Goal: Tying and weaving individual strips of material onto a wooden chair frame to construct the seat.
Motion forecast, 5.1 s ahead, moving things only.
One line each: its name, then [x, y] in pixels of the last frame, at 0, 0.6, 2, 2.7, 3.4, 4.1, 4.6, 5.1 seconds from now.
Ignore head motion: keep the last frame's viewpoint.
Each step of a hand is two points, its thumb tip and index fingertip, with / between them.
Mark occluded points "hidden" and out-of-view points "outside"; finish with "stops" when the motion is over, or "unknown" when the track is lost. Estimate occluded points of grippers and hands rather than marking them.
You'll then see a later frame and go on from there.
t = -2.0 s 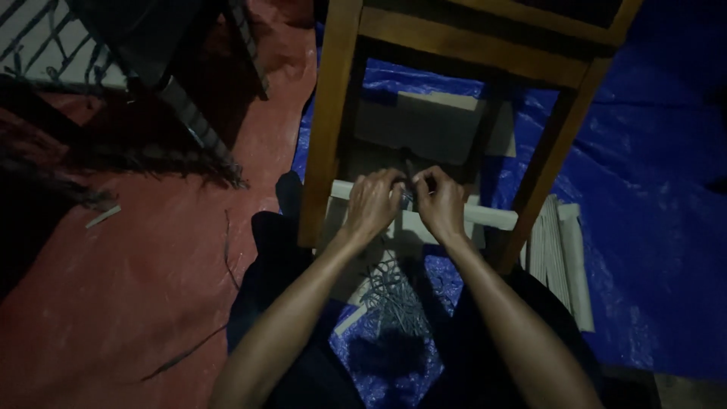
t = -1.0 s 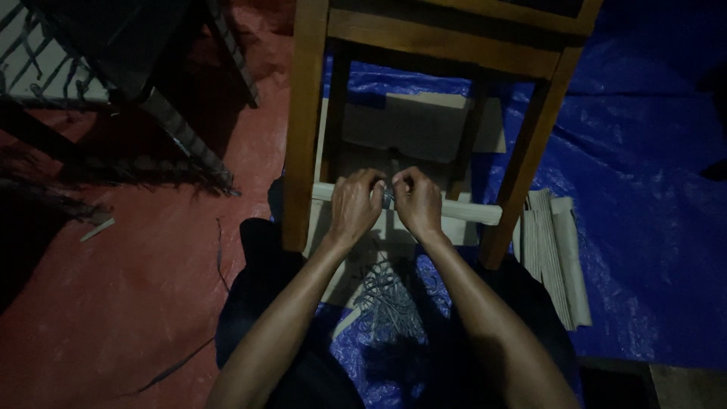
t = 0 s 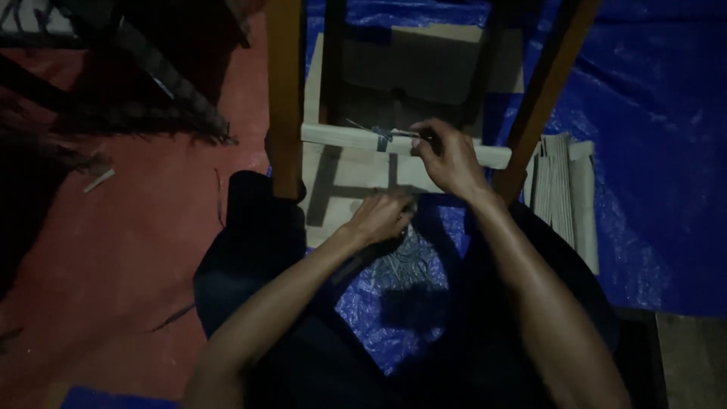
gray plastic tying strip: hidden [369, 221] [402, 150] [379, 160] [360, 161] [377, 161] [394, 129] [392, 116]
left hand: [406, 210]/[409, 205] [386, 240]/[384, 244] [374, 167]/[369, 161] [371, 166]/[379, 169] [355, 148]/[355, 145] [377, 137]/[367, 149] [381, 125]/[378, 132] [378, 124]/[375, 125]
right hand: [416, 139]/[413, 128] [417, 136]/[411, 121] [404, 107]/[412, 110] [383, 129]/[396, 125] [366, 191]/[364, 196] [371, 163]/[375, 169] [380, 199]/[388, 189] [399, 137]/[402, 124]

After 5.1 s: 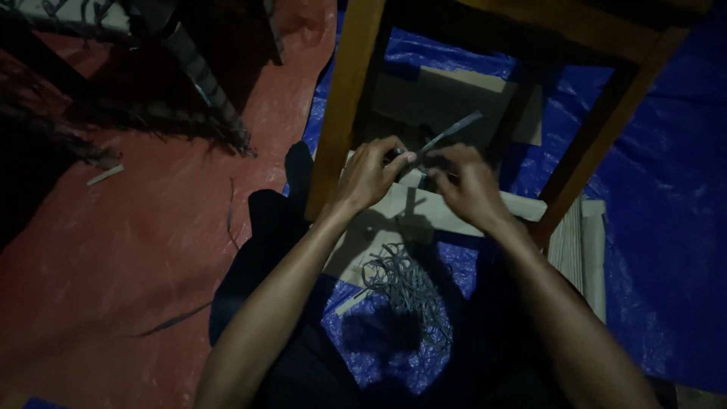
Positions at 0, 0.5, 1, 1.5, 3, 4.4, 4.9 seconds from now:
gray plastic tying strip: [425, 151] [405, 169] [403, 174] [405, 174] [402, 173] [404, 173] [407, 168]
left hand: [411, 158]/[407, 157] [403, 182]/[398, 180] [402, 209]/[400, 213] [403, 214]/[397, 224] [382, 165]/[397, 158] [390, 194]/[384, 199] [388, 192]/[385, 199]
right hand: [428, 172]/[432, 160] [410, 158]/[414, 156] [419, 155]/[418, 154] [412, 154]/[415, 156] [411, 165]/[420, 178] [417, 157]/[421, 161] [416, 156]/[416, 157]

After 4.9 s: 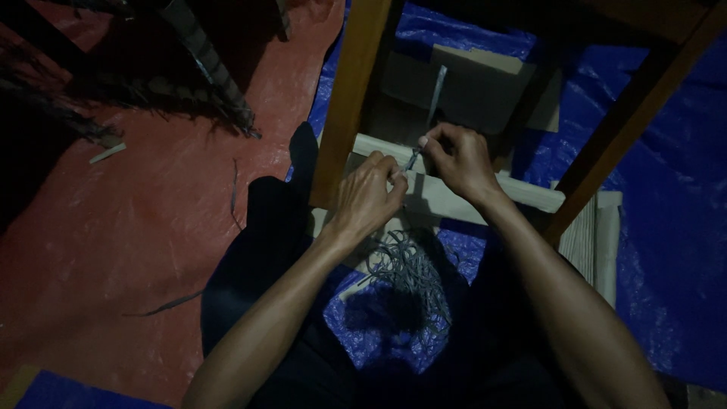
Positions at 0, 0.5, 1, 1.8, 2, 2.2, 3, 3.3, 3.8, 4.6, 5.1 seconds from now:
left hand: [395, 178]/[392, 185] [397, 186]/[390, 195] [419, 126]/[417, 122] [410, 141]/[401, 154] [397, 148]/[403, 132] [414, 162]/[416, 134] [406, 154]/[404, 133] [403, 146]/[408, 140] [409, 146]/[406, 145] [399, 158]/[393, 155] [388, 158]/[391, 149]
right hand: [426, 141]/[425, 142] [425, 138]/[426, 141] [416, 145]/[420, 146] [420, 144]/[422, 151] [421, 148]/[424, 153] [423, 150]/[426, 151] [425, 153]/[420, 147] [428, 146]/[424, 141] [424, 145]/[428, 144] [439, 139]/[438, 138] [495, 120]/[498, 119]

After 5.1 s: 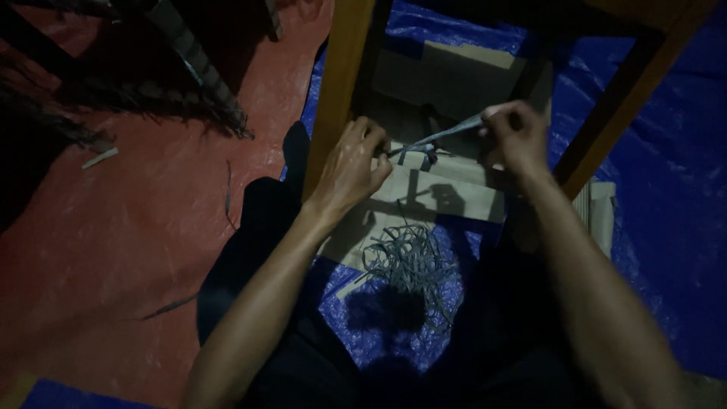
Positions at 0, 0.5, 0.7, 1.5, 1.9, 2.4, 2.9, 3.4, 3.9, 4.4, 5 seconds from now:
thin gray plastic tying strip: hidden hidden hidden [395, 236] [465, 191] [414, 163] [417, 141] [445, 128] hidden hidden [373, 159]
left hand: [380, 156]/[383, 147] [385, 165]/[385, 160] [395, 211]/[399, 211] [396, 246]/[396, 240] [442, 211]/[449, 205] [393, 153]/[401, 139] [353, 147]/[357, 134] [350, 150]/[350, 138] [374, 171]/[377, 158] [381, 164]/[370, 137] [370, 169]/[386, 175]
right hand: [485, 116]/[488, 114] [554, 116]/[550, 118] [509, 158]/[510, 156] [493, 160]/[495, 158] [489, 133]/[484, 149] [435, 174]/[429, 186] [472, 141]/[465, 156] [545, 109]/[533, 119] [561, 76]/[575, 72] [386, 145]/[394, 152] [390, 130]/[400, 132]

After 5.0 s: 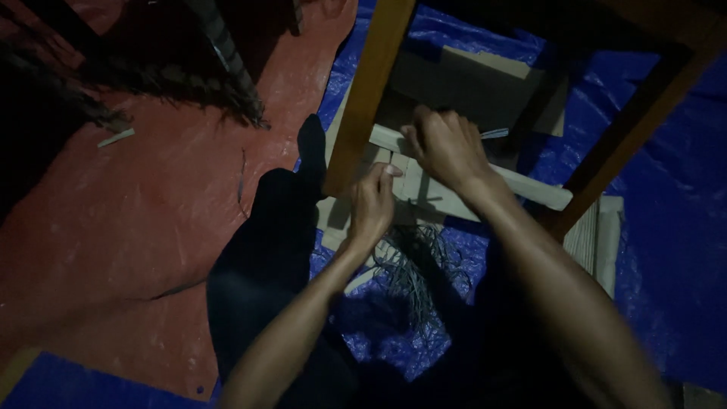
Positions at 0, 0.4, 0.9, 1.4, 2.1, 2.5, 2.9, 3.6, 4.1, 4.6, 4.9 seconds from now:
thin gray plastic tying strip: [392, 158] [392, 184] [422, 177] [419, 99] [400, 135] [405, 144] [403, 148] [400, 139] [408, 143] stops
left hand: [388, 167]/[403, 175] [407, 148]/[396, 152] [427, 142]/[421, 139] [416, 106]/[415, 116] [396, 126]/[395, 135] [399, 193]/[396, 188] [391, 175]/[390, 171] [390, 147]/[404, 116] [395, 144]/[406, 122] [392, 140]/[409, 132] [396, 143]/[408, 136]
right hand: [412, 130]/[421, 133] [393, 189]/[387, 192] [405, 176]/[396, 176] [400, 198]/[404, 210] [407, 140]/[406, 135] [425, 101]/[427, 99] [415, 125]/[412, 122] [402, 139]/[404, 149] [422, 137]/[424, 138] [414, 127]/[428, 142] [410, 129]/[424, 141]

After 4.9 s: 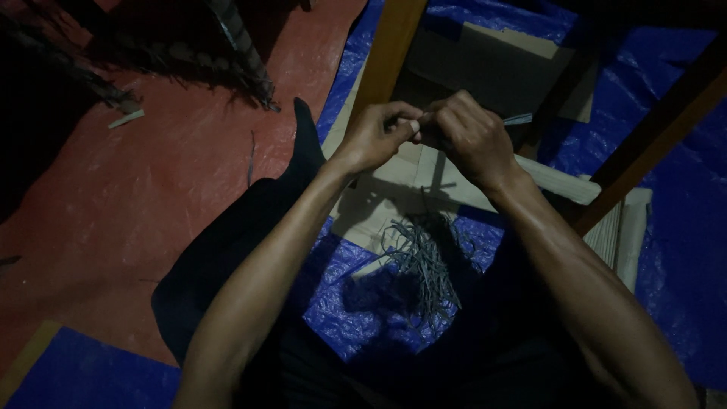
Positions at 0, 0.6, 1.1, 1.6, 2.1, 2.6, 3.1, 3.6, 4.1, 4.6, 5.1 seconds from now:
thin gray plastic tying strip: [421, 124] [416, 128] [415, 134] [414, 132] [415, 134] [418, 131] [427, 118] [425, 123] [423, 136] [419, 140] [427, 125]
left hand: [408, 126]/[422, 118] [390, 157]/[388, 159] [391, 158]/[391, 161] [392, 159]/[392, 162] [393, 158]/[392, 163] [401, 166]/[403, 171] [427, 101]/[424, 106] [422, 121]/[411, 123] [420, 130]/[424, 101] [420, 129]/[423, 93] [421, 120]/[418, 99]
right hand: [424, 111]/[439, 124] [444, 105]/[449, 106] [428, 117]/[428, 119] [429, 113]/[426, 119] [426, 116]/[423, 113] [427, 108]/[427, 108] [424, 120]/[420, 114] [428, 111]/[421, 122] [431, 121]/[428, 121] [428, 129]/[434, 126] [430, 123]/[431, 115]

